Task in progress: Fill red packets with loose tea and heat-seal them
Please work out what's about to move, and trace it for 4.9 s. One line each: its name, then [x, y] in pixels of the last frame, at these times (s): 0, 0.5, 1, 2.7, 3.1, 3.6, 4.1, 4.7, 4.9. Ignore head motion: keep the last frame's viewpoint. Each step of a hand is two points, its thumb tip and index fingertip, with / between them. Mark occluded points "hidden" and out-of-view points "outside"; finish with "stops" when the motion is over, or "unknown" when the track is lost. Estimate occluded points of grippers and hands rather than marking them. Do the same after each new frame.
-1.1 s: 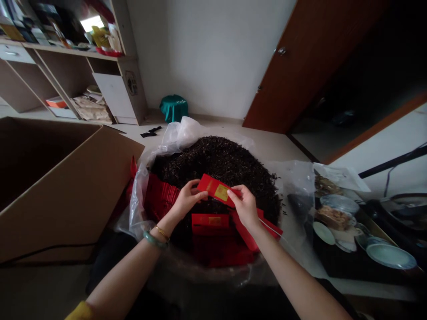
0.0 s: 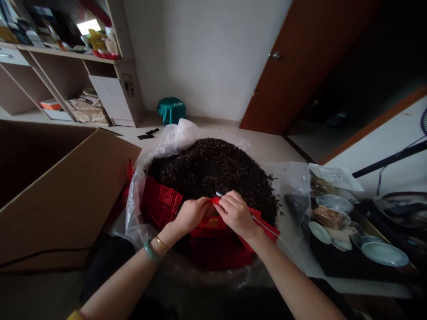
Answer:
red packet with gold label: [211, 212] [216, 202] [216, 207] [194, 187] [193, 191] [198, 195] stops
left hand: [208, 203]/[212, 201] [209, 202]/[210, 195] [212, 213]/[215, 197] [198, 194]/[193, 182] [198, 193]/[192, 172] [204, 197]/[200, 181] [197, 193]/[203, 181] [195, 190]/[200, 188] [195, 190]/[199, 189]
right hand: [217, 203]/[218, 211] [214, 200]/[211, 201] [212, 207]/[206, 205] [195, 189]/[194, 184] [205, 177]/[204, 173] [200, 178]/[204, 170] [205, 177]/[207, 172] [201, 187]/[196, 180] [202, 186]/[192, 181]

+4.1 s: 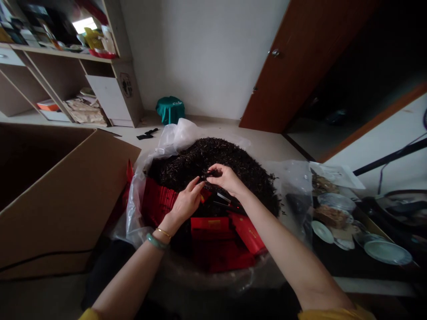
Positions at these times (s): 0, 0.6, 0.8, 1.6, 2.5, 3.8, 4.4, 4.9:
red packet with gold label: [200, 196] [199, 196] [200, 196] [203, 193] [201, 191] [205, 206] stops
left hand: [199, 195]/[205, 182] [197, 192]/[201, 190] [197, 192]/[201, 191] [201, 190]/[202, 191] [201, 191]/[202, 191] [211, 196]/[209, 198] [208, 192]/[213, 193] [218, 209]/[215, 206]
right hand: [207, 179]/[208, 173] [203, 189]/[197, 181] [204, 188]/[194, 182] [206, 202]/[197, 191] [205, 189]/[197, 186] [207, 193]/[209, 193] [209, 195]/[211, 189] [211, 193]/[213, 196]

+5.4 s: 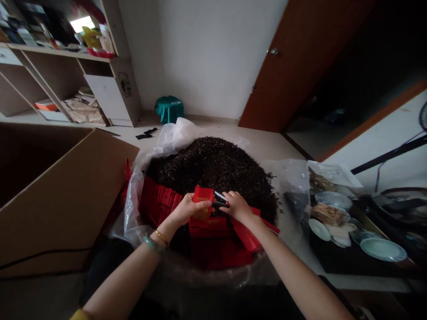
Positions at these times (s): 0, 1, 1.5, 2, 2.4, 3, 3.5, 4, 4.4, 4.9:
black handheld heat sealer: [223, 200] [218, 199] [219, 199] [219, 200] [219, 199] [229, 190] [229, 192] [229, 194] [229, 197] [234, 196]
red packet with gold label: [203, 203] [208, 210] [210, 211] [209, 210] [209, 211] [207, 205] [207, 214] [212, 216] [132, 146] [126, 186]
left hand: [213, 204]/[212, 199] [220, 214]/[216, 211] [222, 218]/[216, 214] [220, 216]/[219, 206] [222, 218]/[217, 214] [213, 195]/[212, 194] [211, 196]/[210, 201] [210, 192]/[204, 204] [131, 168]/[158, 162] [208, 211]/[212, 207]
right hand: [222, 209]/[222, 195] [216, 206]/[213, 196] [217, 205]/[214, 197] [217, 211]/[215, 194] [217, 205]/[214, 196] [227, 196]/[226, 185] [213, 200]/[213, 193] [223, 190]/[217, 197] [221, 197]/[218, 201] [228, 210]/[220, 208]

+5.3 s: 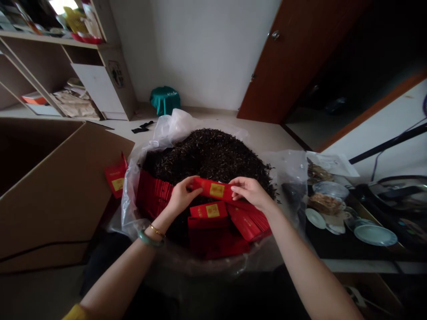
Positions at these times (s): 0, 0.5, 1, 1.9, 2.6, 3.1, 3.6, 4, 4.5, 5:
red packet with gold label: [214, 189] [209, 205] [209, 207] [211, 197] [214, 199] [215, 201] [210, 202] [209, 202] [202, 195] [190, 185]
left hand: [202, 190]/[200, 177] [206, 193]/[207, 192] [207, 195]/[209, 192] [200, 190]/[203, 194] [205, 200]/[211, 187] [209, 202]/[215, 189] [205, 204]/[213, 190] [210, 207]/[211, 191] [205, 201]/[204, 188] [194, 189]/[194, 178]
right hand: [228, 189]/[227, 186] [221, 194]/[207, 181] [214, 194]/[210, 194] [206, 207]/[203, 198] [216, 192]/[207, 196] [215, 191]/[208, 196] [211, 191]/[201, 194] [211, 190]/[200, 196] unknown

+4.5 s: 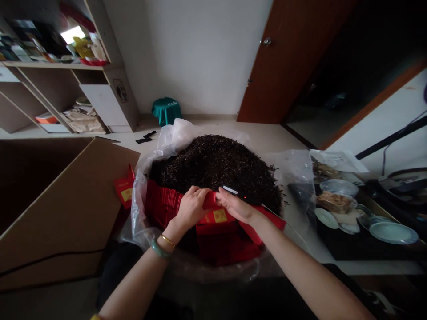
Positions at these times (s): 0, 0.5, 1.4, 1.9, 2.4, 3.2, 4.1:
red packet with gold label: [209, 200] [198, 191] [200, 189] [200, 191] [202, 186] [195, 189] [190, 187]
left hand: [212, 206]/[211, 193] [201, 195]/[200, 184] [200, 193]/[200, 183] [202, 195]/[202, 183] [196, 196]/[196, 180] [199, 194]/[198, 183] [197, 190]/[193, 180]

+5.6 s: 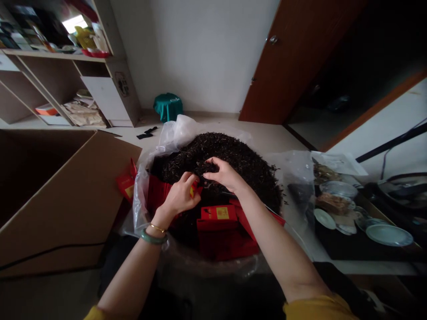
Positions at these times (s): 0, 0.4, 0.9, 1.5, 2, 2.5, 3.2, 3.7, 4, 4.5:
left hand: [196, 192]/[199, 183] [194, 191]/[200, 183] [191, 187]/[196, 187] [191, 186]/[195, 186] [193, 186]/[197, 186] [195, 184]/[198, 184] [205, 192]/[202, 180] [200, 191]/[200, 183] stops
right hand: [203, 175]/[204, 166] [203, 177]/[203, 170] [200, 179]/[200, 172] [202, 179]/[194, 172] [202, 181]/[190, 173] [203, 188]/[191, 167] [202, 181]/[203, 179] [198, 180]/[198, 189] [204, 175]/[200, 181] [202, 207]/[196, 192]

